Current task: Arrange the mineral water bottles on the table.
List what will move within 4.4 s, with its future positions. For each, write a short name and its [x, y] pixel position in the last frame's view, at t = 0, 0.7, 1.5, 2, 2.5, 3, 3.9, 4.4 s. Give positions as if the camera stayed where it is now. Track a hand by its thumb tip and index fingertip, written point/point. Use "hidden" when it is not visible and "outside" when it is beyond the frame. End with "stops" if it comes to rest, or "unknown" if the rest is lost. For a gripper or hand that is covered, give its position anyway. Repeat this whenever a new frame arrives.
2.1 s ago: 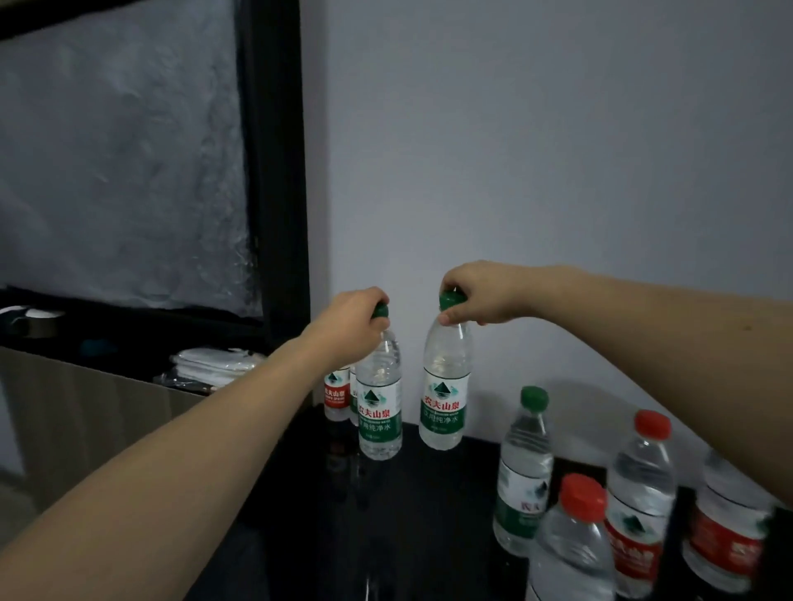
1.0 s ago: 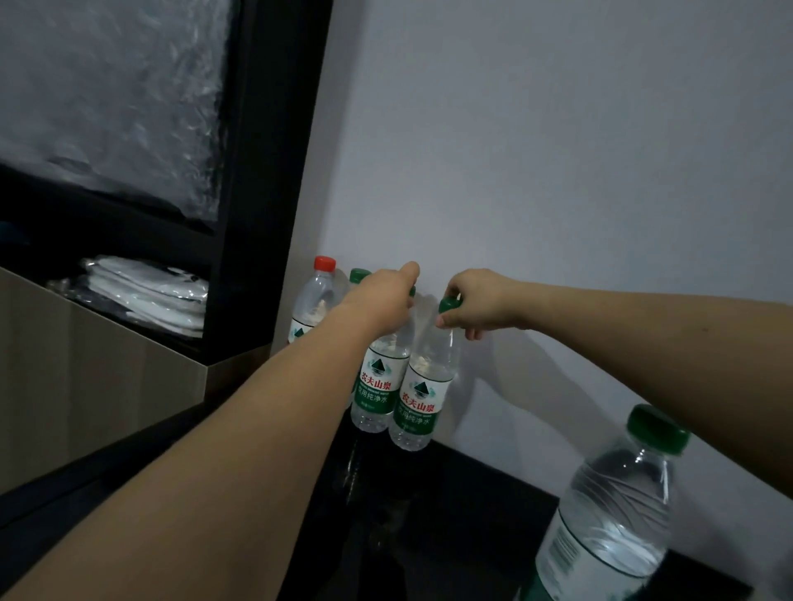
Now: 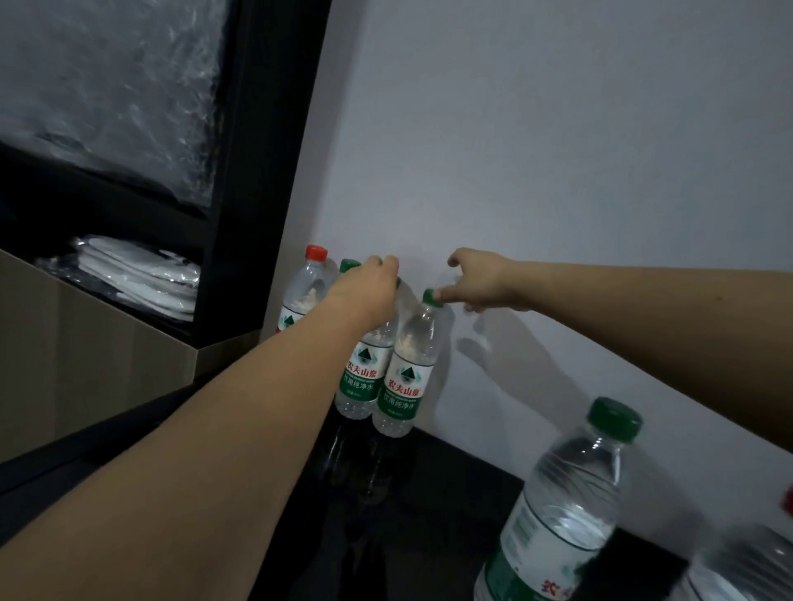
green-capped water bottle: [367, 357] [405, 350] stops
green-capped water bottle: [410, 366] [484, 366] stops
green-capped water bottle: [560, 511] [560, 511] [590, 501] [500, 416] [459, 387] [461, 389] [473, 411] [473, 411]
red-capped water bottle: [741, 570] [741, 570] outside [632, 450] [524, 402] [507, 406] [576, 444] [576, 444]
left hand: [386, 290]/[389, 274] [629, 401]/[581, 339] [638, 449]/[600, 437] [530, 347]/[527, 310] [476, 326]/[479, 321] [477, 321]/[475, 330] [524, 298]/[500, 279] outside/[730, 399]
right hand: [430, 296]/[450, 263] [738, 461]/[746, 440] [763, 521]/outside [633, 362]/[679, 373] [528, 341]/[557, 347] [516, 345]/[538, 356] [569, 310]/[585, 294] outside

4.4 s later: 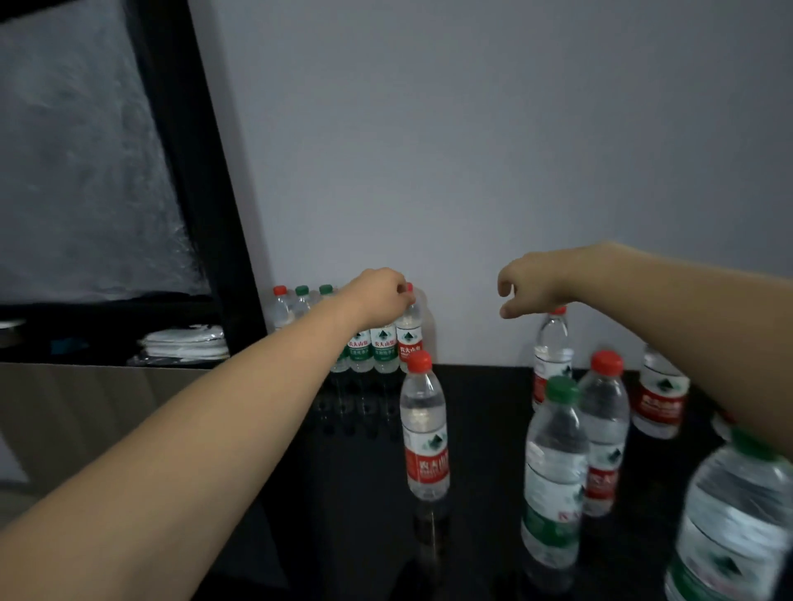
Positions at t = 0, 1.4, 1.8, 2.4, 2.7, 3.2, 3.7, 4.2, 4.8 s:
red-capped water bottle: [425, 427] [405, 358] [428, 338] [433, 332] [433, 332] [435, 324] stops
green-capped water bottle: [554, 477] [469, 354] [459, 331] [459, 329] [459, 331] [469, 328] stops
left hand: [412, 292]/[405, 299] [416, 310]/[407, 296] [436, 297]/[430, 289] [438, 292]/[432, 284] [437, 291]/[433, 284] [427, 292]/[419, 268] [504, 332]/[495, 308] [619, 374]/[598, 358] [622, 380]/[595, 369]
right hand: [500, 311]/[506, 294] [462, 302]/[482, 304] [450, 290]/[463, 293] [454, 288]/[461, 294] [453, 287]/[463, 293] [483, 269]/[495, 278] [624, 306]/[636, 292] [698, 436]/[751, 441] [706, 461]/[729, 439]

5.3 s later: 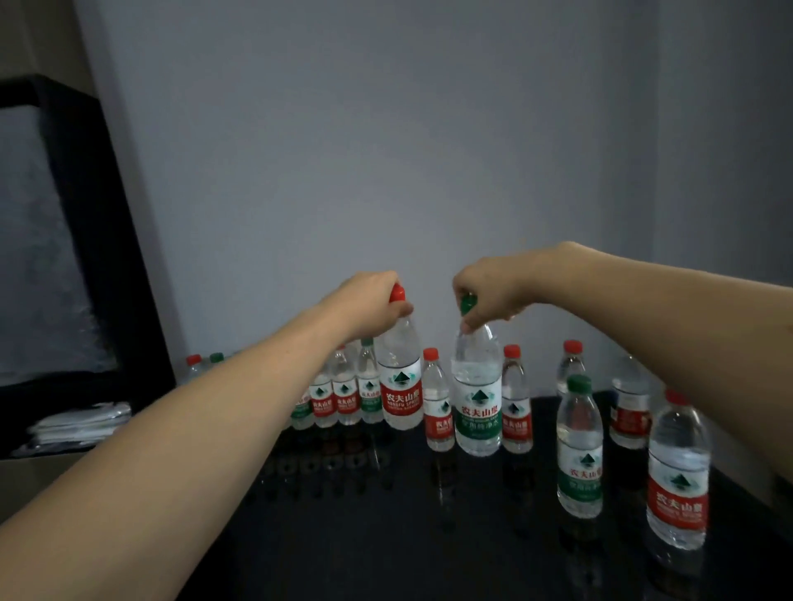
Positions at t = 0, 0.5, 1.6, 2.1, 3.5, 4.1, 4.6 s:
red-capped water bottle: [399, 362] [385, 294] [394, 379] stops
green-capped water bottle: [477, 378] [423, 274] [417, 376] [419, 377] [421, 386] stops
red-capped water bottle: [436, 401] [436, 401] [436, 401] [436, 401] [458, 400] [439, 397] [438, 377]
green-capped water bottle: [579, 449] [579, 449] hidden hidden [578, 448] [503, 383] [479, 325]
left hand: [411, 305]/[392, 301] [391, 254]/[382, 246] [398, 341]/[390, 337] [397, 340]/[388, 338] [457, 367]/[444, 361] [439, 354]/[425, 347] [445, 339]/[435, 336]
right hand: [458, 332]/[472, 314] [413, 245]/[421, 230] [407, 350]/[410, 337] [409, 348]/[413, 333] [558, 396]/[576, 391] [491, 328]/[518, 327] [468, 280]/[492, 279]

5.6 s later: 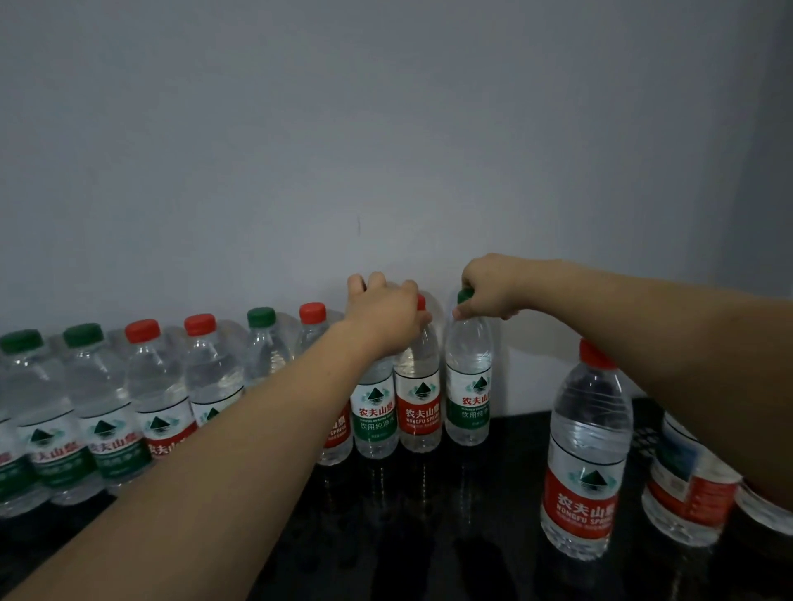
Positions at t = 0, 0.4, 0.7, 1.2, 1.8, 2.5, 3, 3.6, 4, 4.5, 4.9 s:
red-capped water bottle: [419, 378] [417, 378] [417, 377] [455, 377] stops
green-capped water bottle: [468, 369] [462, 371] [463, 370] [502, 372] stops
red-capped water bottle: [586, 452] [586, 452] [586, 452] [586, 452] [592, 453] [518, 369] [511, 370] [509, 370] [511, 369] [508, 370] [568, 337]
red-capped water bottle: [691, 481] [691, 481] [691, 481] [691, 481] [726, 447] [617, 381] [557, 361] [553, 364] [554, 363] [557, 364] [612, 332]
left hand: [426, 305]/[406, 301] [430, 304]/[410, 298] [429, 304]/[412, 299] [448, 281]/[431, 259] [618, 372]/[584, 350] [529, 307]/[509, 303] [517, 295]/[499, 301] [519, 297]/[496, 297] [520, 298]/[497, 299] [521, 297]/[487, 292] [532, 290]/[498, 283]
right hand: [451, 313]/[485, 309] [447, 306]/[479, 307] [447, 307]/[475, 307] [562, 272]/[580, 273] [693, 352]/[742, 351] [590, 303]/[636, 309] [548, 289]/[567, 293] [535, 291]/[557, 301] [534, 291]/[559, 302] [524, 287]/[561, 298] [658, 265]/[655, 251]

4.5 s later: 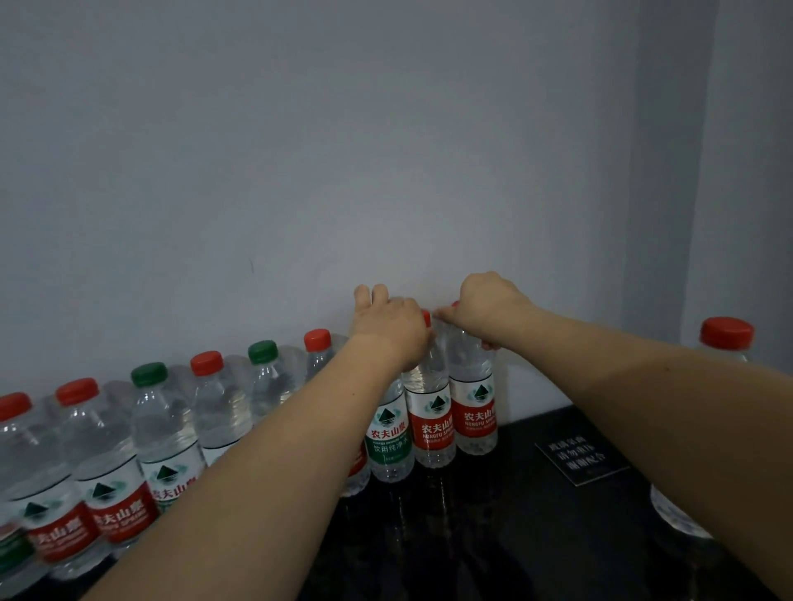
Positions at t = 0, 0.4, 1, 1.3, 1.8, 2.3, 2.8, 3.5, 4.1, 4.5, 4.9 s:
red-capped water bottle: [429, 397] [440, 419] stops
red-capped water bottle: outside outside outside outside outside outside [629, 475] [528, 379] [514, 376] stops
red-capped water bottle: [703, 431] [703, 431] [703, 431] [703, 429] [696, 430] [693, 391] [677, 417] [591, 376] [562, 361] [555, 358] [551, 359]
left hand: [433, 320]/[403, 318] [418, 319]/[392, 313] [703, 460]/[632, 429] [691, 451]/[641, 439] outside outside [674, 352]/[604, 369] [541, 301]/[515, 302] [517, 293]/[496, 296] [517, 294]/[494, 288] [512, 295]/[499, 290]
right hand: [435, 310]/[471, 318] [537, 282]/[541, 266] [748, 323]/[707, 282] [709, 349]/[706, 327] [713, 348]/[722, 341] [696, 352]/[701, 335] [660, 331]/[699, 328] [578, 305]/[607, 305] [546, 295]/[579, 300] [533, 296]/[563, 298] [529, 297]/[559, 301]

